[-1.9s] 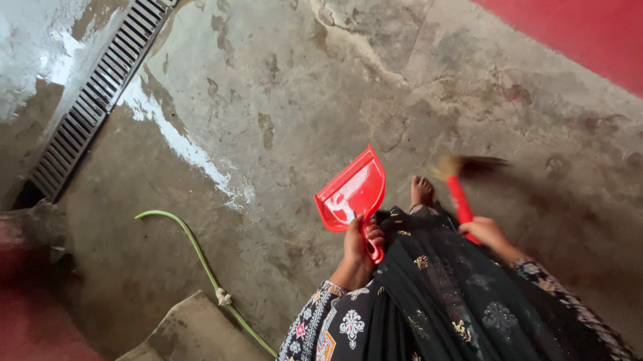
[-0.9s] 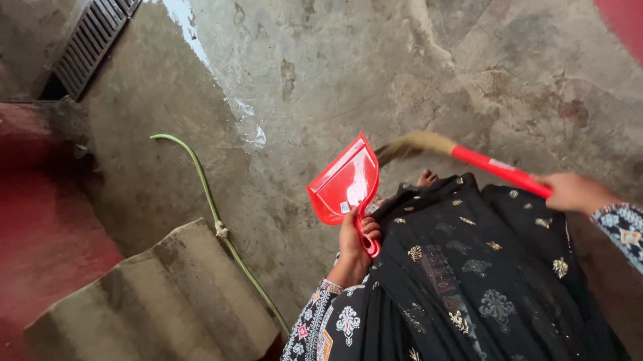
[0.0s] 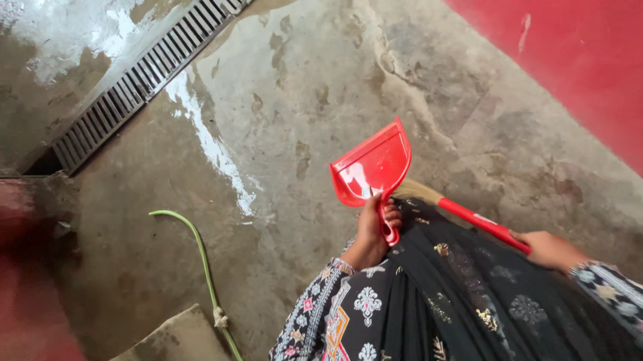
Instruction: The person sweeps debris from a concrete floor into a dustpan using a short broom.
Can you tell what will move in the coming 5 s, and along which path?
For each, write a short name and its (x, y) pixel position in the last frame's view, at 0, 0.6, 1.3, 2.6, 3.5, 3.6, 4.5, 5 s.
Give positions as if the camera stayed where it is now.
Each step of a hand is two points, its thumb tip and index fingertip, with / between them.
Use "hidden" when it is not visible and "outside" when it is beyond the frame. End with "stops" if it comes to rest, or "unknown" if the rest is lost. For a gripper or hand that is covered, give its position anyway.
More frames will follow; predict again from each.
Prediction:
red plastic dustpan: (373, 170) (324, 167) (300, 125) (220, 73) outside outside outside outside
short straw broom with red handle: (452, 208) (376, 126) (394, 66) (306, 4) outside outside (376, 44) outside
left hand: (379, 193)/(388, 202) (331, 186)/(339, 192) (315, 139)/(325, 141) (231, 84)/(238, 84) (232, 3)/(238, 5) outside outside outside
right hand: (516, 253)/(503, 228) (435, 202)/(433, 177) (428, 105)/(428, 88) (339, 56)/(342, 42) outside outside (348, 26)/(356, 39) (305, 8)/(313, 12)

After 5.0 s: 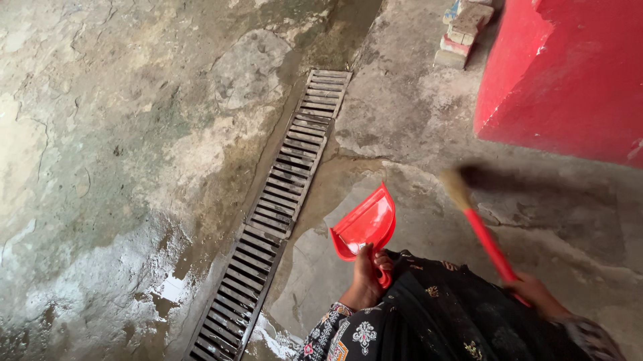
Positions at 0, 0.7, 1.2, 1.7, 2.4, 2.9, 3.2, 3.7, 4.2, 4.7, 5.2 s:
red plastic dustpan: (365, 228) (374, 236) (373, 204) (390, 188) (365, 164) (363, 151) (377, 154) (361, 151) (343, 141) (349, 113) (374, 87)
short straw broom with red handle: (476, 223) (535, 244) (583, 259) (462, 166) (466, 180) (402, 148) (455, 173) (419, 159) (441, 112) (406, 103) (483, 86)
left hand: (371, 242)/(376, 253) (377, 252)/(380, 263) (377, 220)/(383, 228) (394, 204)/(398, 212) (368, 179)/(373, 185) (365, 166)/(365, 174) (375, 170)/(373, 177) (358, 166)/(358, 174) (345, 155)/(346, 162) (354, 126)/(360, 131) (376, 101)/(383, 106)
right hand: (494, 278)/(492, 272) (519, 307)/(524, 303) (554, 273)/(553, 282) (494, 223)/(488, 211) (470, 215)/(471, 221) (424, 202)/(424, 189) (444, 240)/(458, 230) (411, 201)/(414, 199) (437, 177)/(447, 165) (429, 140)/(428, 134) (482, 141)/(486, 138)

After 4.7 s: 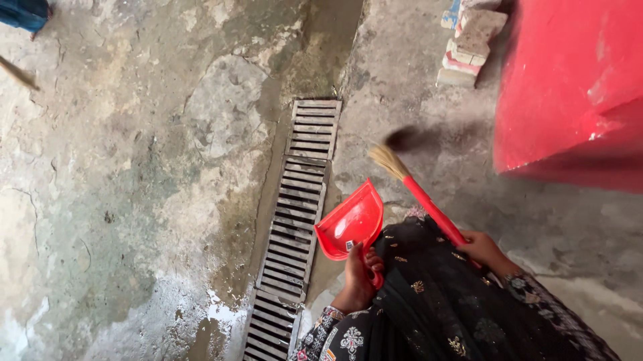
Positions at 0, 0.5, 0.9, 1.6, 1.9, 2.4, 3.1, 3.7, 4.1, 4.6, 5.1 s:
red plastic dustpan: (351, 225) (375, 187) (371, 152) (346, 115) (339, 111) (332, 81) (342, 44) (343, 81) (341, 118) (366, 159) (368, 178)
short straw broom with red handle: (416, 191) (513, 168) (433, 138) (412, 97) (398, 63) (418, 54) outside outside (423, 39) (378, 74) (388, 102)
left hand: (360, 243)/(368, 250) (381, 207)/(391, 214) (374, 170)/(380, 177) (350, 130)/(355, 137) (344, 123)/(349, 129) (340, 95)/(347, 98) (352, 58)/(360, 61) (356, 90)/(366, 89) (356, 125)/(367, 123) (385, 164)/(394, 161) (388, 174)/(396, 168)
right hand: (453, 245)/(449, 229) (521, 252)/(524, 240) (451, 193)/(449, 185) (428, 141)/(429, 136) (435, 122)/(438, 106) (435, 87)/(433, 87) (453, 36)/(453, 36) (455, 34)/(450, 24) (468, 58)/(465, 60) (463, 75)/(447, 69) (432, 93)/(430, 96)

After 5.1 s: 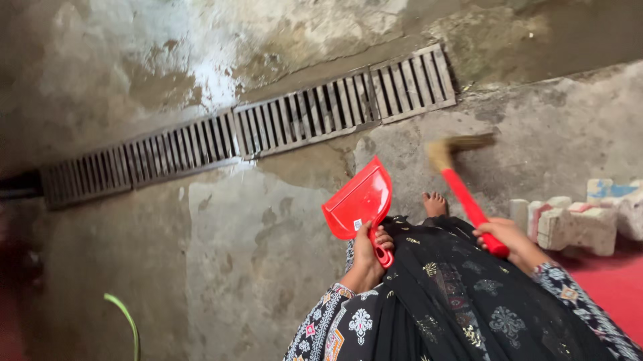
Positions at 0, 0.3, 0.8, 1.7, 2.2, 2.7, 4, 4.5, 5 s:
red plastic dustpan: (359, 204) (362, 204) (363, 247) (312, 277) (297, 338) (272, 346) outside outside outside
short straw broom with red handle: (454, 183) (411, 140) (450, 124) (354, 246) (277, 236) (276, 281) (196, 261) outside outside
left hand: (369, 221)/(378, 228) (375, 219)/(385, 225) (383, 258)/(393, 257) (335, 284)/(345, 280) (316, 335)/(322, 329) (288, 338)/(292, 331) outside/(219, 358) outside outside
right hand: (476, 228)/(474, 224) (481, 207)/(473, 184) (471, 158)/(468, 154) (389, 240)/(371, 231) (340, 243)/(329, 230) (309, 248)/(306, 244) (230, 261)/(230, 248) (151, 347)/(171, 343) outside

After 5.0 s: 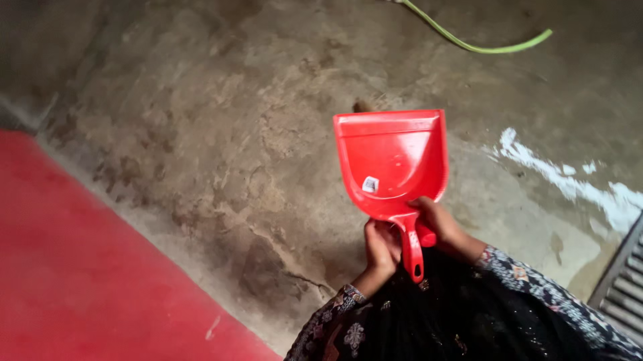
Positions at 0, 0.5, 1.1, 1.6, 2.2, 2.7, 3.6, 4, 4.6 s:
red plastic dustpan: (392, 165) (373, 141) (473, 123) (447, 127) (308, 170) (236, 198) (244, 184) (213, 190) (217, 154)
short straw broom with red handle: (426, 236) (305, 209) (398, 179) (321, 173) (298, 227) (232, 185) (277, 227) (215, 195) (236, 220)
left hand: (371, 219)/(389, 214) (327, 231)/(334, 223) (404, 218)/(404, 215) (374, 247)/(362, 238) (328, 242)/(335, 245) (290, 246)/(284, 240) (296, 238)/(298, 239) (273, 232)/(269, 232) (268, 222)/(273, 225)
right hand: (414, 202)/(400, 207) (404, 168)/(389, 173) (493, 155)/(487, 160) (465, 166)/(455, 170) (356, 191)/(344, 189) (291, 206)/(278, 204) (276, 189)/(273, 192) (251, 179)/(247, 185) (244, 152)/(245, 161)

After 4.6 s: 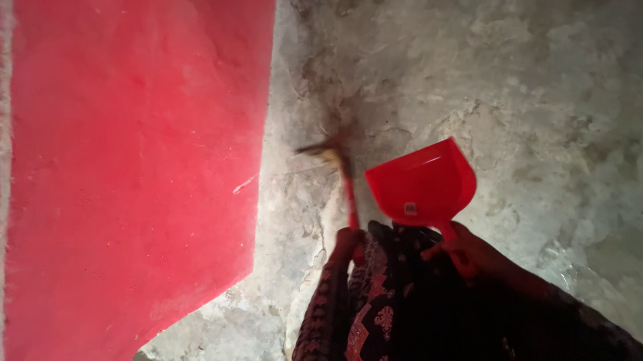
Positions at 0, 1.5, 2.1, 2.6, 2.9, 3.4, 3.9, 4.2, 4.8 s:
red plastic dustpan: (423, 186) (349, 97) (342, 75) outside outside outside outside outside outside
short straw broom with red handle: (349, 191) (330, 151) (292, 105) outside (281, 19) outside outside outside outside
left hand: (364, 231)/(363, 235) (323, 179)/(322, 166) (303, 146)/(302, 147) (323, 93)/(317, 98) (293, 90)/(290, 98) (318, 34)/(315, 40) outside outside outside
right hand: (444, 243)/(429, 222) (368, 142)/(363, 131) (356, 122)/(353, 115) (367, 35)/(358, 29) (392, 4)/(385, 1) outside outside outside outside

